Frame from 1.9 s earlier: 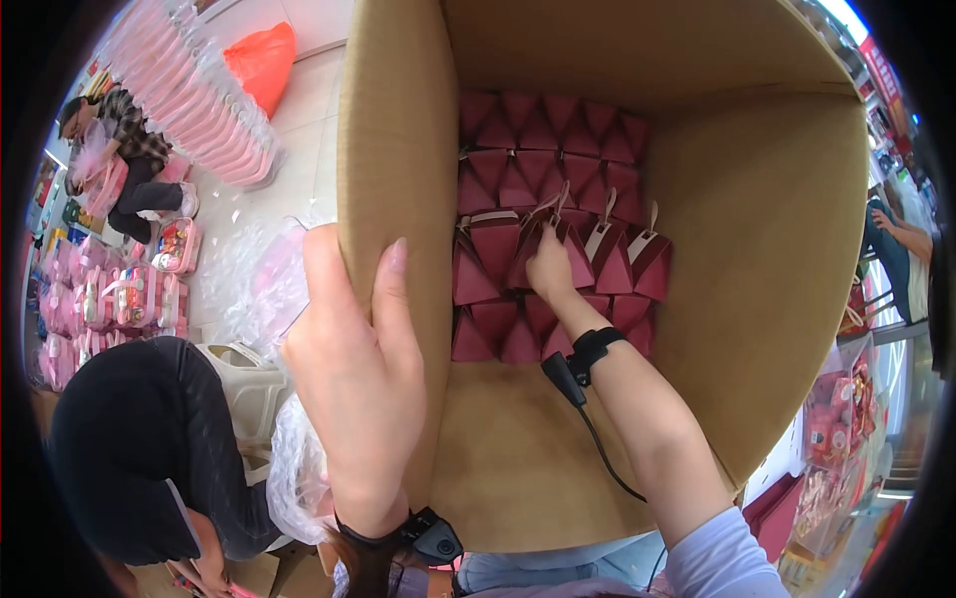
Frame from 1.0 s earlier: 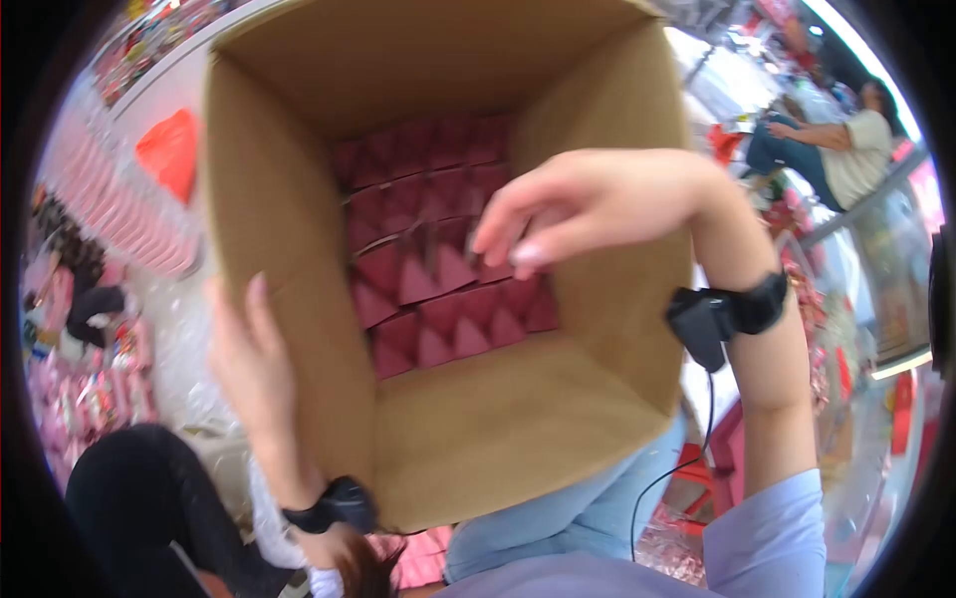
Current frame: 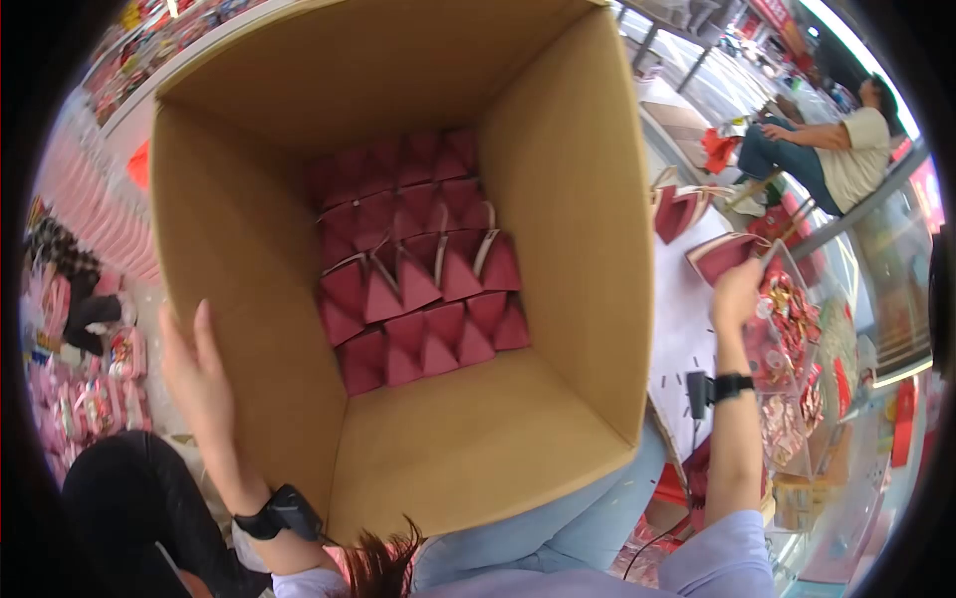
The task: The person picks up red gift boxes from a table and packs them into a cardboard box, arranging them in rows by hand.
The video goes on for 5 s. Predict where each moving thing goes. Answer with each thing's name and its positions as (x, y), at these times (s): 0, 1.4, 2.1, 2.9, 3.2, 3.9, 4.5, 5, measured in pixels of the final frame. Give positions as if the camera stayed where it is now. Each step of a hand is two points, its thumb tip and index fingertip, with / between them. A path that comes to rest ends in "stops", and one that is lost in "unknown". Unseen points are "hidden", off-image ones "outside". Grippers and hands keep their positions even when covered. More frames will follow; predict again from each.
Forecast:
red gift box with cream band: (721, 257) (371, 246) (381, 271) stops
red gift box with cream band: (681, 214) hidden hidden hidden hidden (685, 214) (696, 218) (690, 318)
left hand: (198, 309)/(186, 293) (202, 318)/(191, 311) (199, 306)/(192, 300) (200, 316)/(190, 307) (197, 319)/(185, 310) (190, 331)/(166, 312) (203, 325)/(163, 300) (192, 321)/(173, 301)
right hand: (740, 269)/(744, 269) (378, 225)/(367, 207) (380, 265)/(383, 251) (390, 265)/(412, 261) (377, 247)/(400, 222) (704, 205)/(706, 224) (699, 234)/(713, 241) (699, 364)/(716, 354)

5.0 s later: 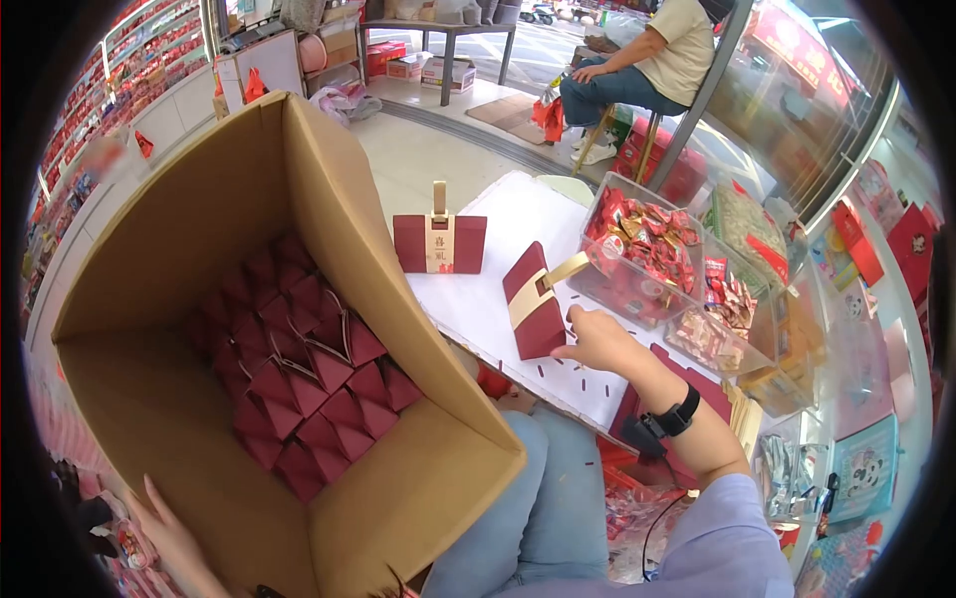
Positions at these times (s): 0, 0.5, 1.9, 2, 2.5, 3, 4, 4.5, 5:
red gift box with cream band: (533, 302) (565, 286) (266, 352) (271, 360) (292, 366) (293, 368) (292, 368) (284, 361) (286, 356)
right hand: (559, 340)/(577, 321) (591, 316)/(587, 313) (274, 351)/(274, 349) (283, 363)/(279, 361) (299, 366)/(271, 349) (299, 365)/(274, 353) (291, 363)/(267, 344) (284, 406)/(259, 381) (283, 403)/(255, 370)

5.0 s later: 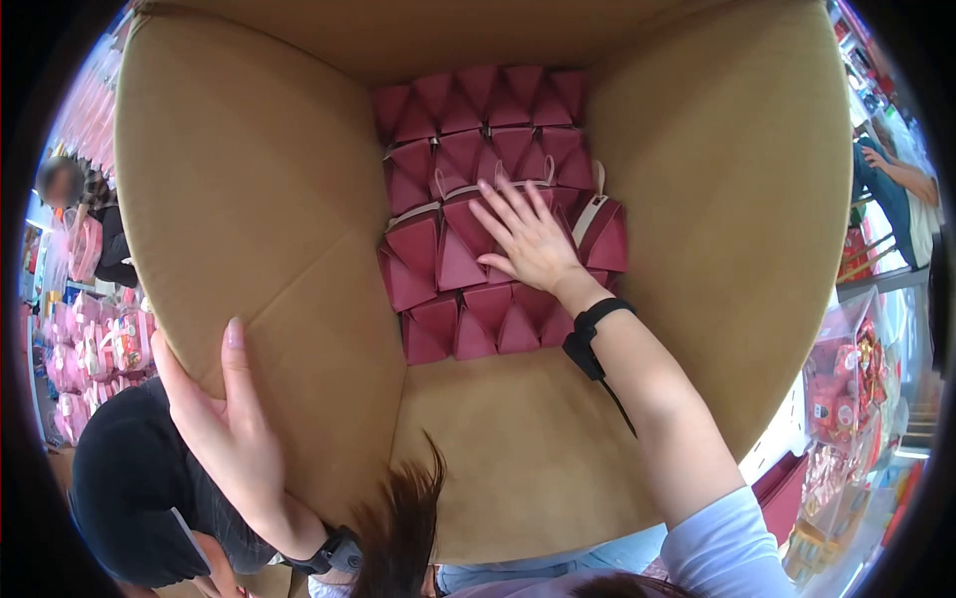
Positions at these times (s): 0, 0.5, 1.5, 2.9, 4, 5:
red gift box with cream band: (530, 209) (527, 189) (524, 209) (529, 216) stops
right hand: (484, 258)/(478, 200) (524, 187)/(541, 152) (516, 216)/(525, 179) (568, 199)/(566, 190) (521, 192)/(535, 170) (773, 249)/(797, 238)

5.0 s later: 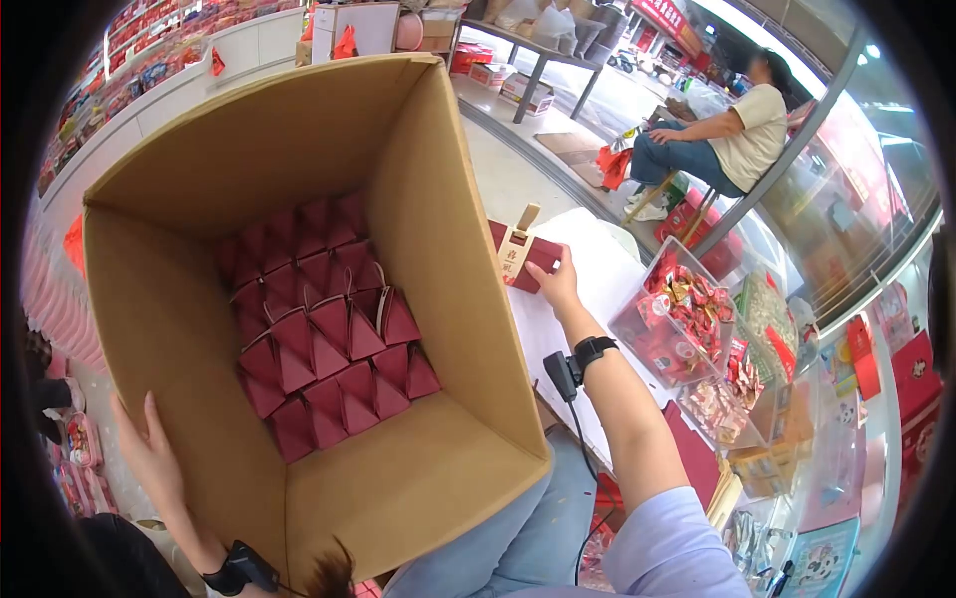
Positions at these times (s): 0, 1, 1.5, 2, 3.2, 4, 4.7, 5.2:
red gift box with cream band: (520, 257) (551, 336) (547, 319) (552, 314) (351, 284) (365, 301) (366, 308) (373, 305)
right hand: (526, 265)/(549, 244) (583, 364)/(583, 342) (575, 341)/(565, 342) (610, 328)/(571, 333) (349, 287)/(360, 241) (363, 311)/(366, 280) (358, 315)/(359, 286) (322, 317)/(326, 288)

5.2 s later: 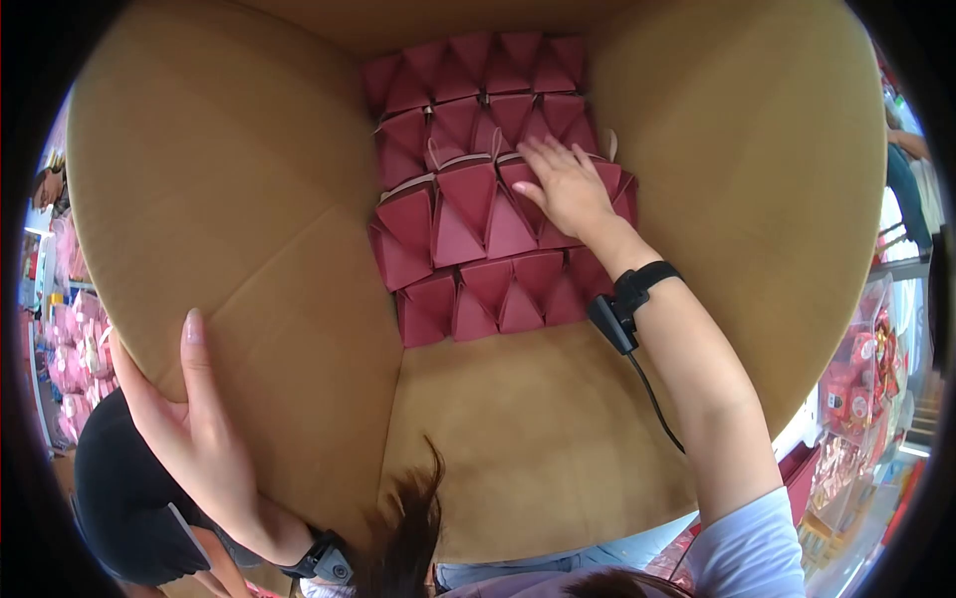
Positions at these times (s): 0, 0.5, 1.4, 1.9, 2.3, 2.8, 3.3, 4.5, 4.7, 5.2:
right hand: (522, 179)/(536, 142) (473, 192)/(487, 145) (431, 199)/(446, 179) (441, 193)/(458, 169) (582, 170)/(597, 151) (593, 181)/(606, 154) (525, 197)/(527, 146) (405, 247)/(388, 203) (403, 246)/(388, 204) (445, 170)/(469, 167)

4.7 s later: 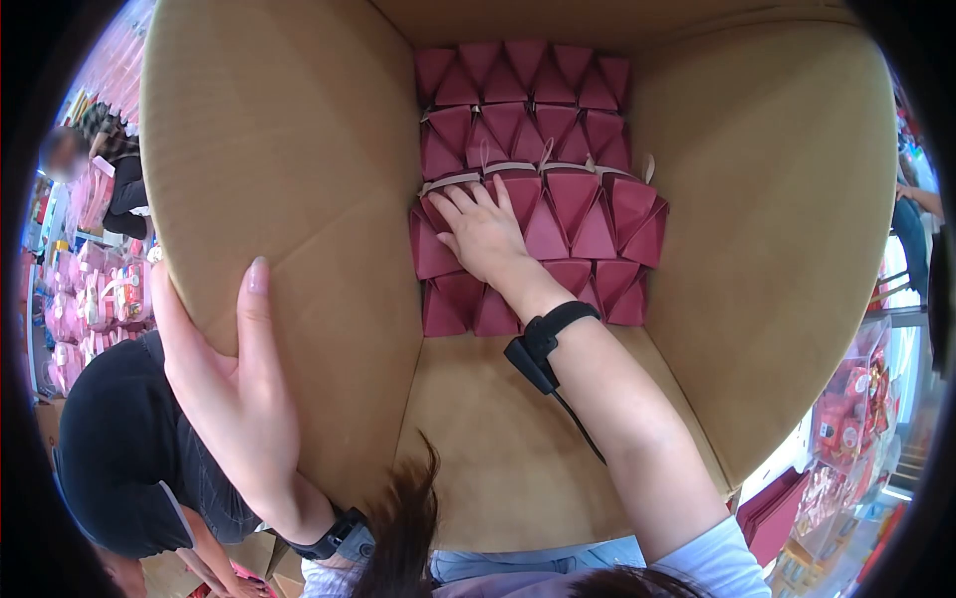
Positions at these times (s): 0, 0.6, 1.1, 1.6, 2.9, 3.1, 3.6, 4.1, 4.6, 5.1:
left hand: (244, 264)/(211, 234) (243, 272)/(211, 243) (244, 281)/(201, 251) (233, 285)/(181, 252) (232, 274)/(190, 239) (229, 268)/(186, 235) (231, 260)/(194, 230) (226, 266)/(185, 239) unknown
right hand: (445, 236)/(436, 192) (496, 168)/(516, 169) (484, 169)/(489, 171) (484, 182)/(494, 174) (559, 174)/(565, 167) (557, 175)/(561, 172) (558, 171)/(570, 167) (599, 166)/(598, 165) (594, 178)/(592, 175) (620, 128)/(626, 146)

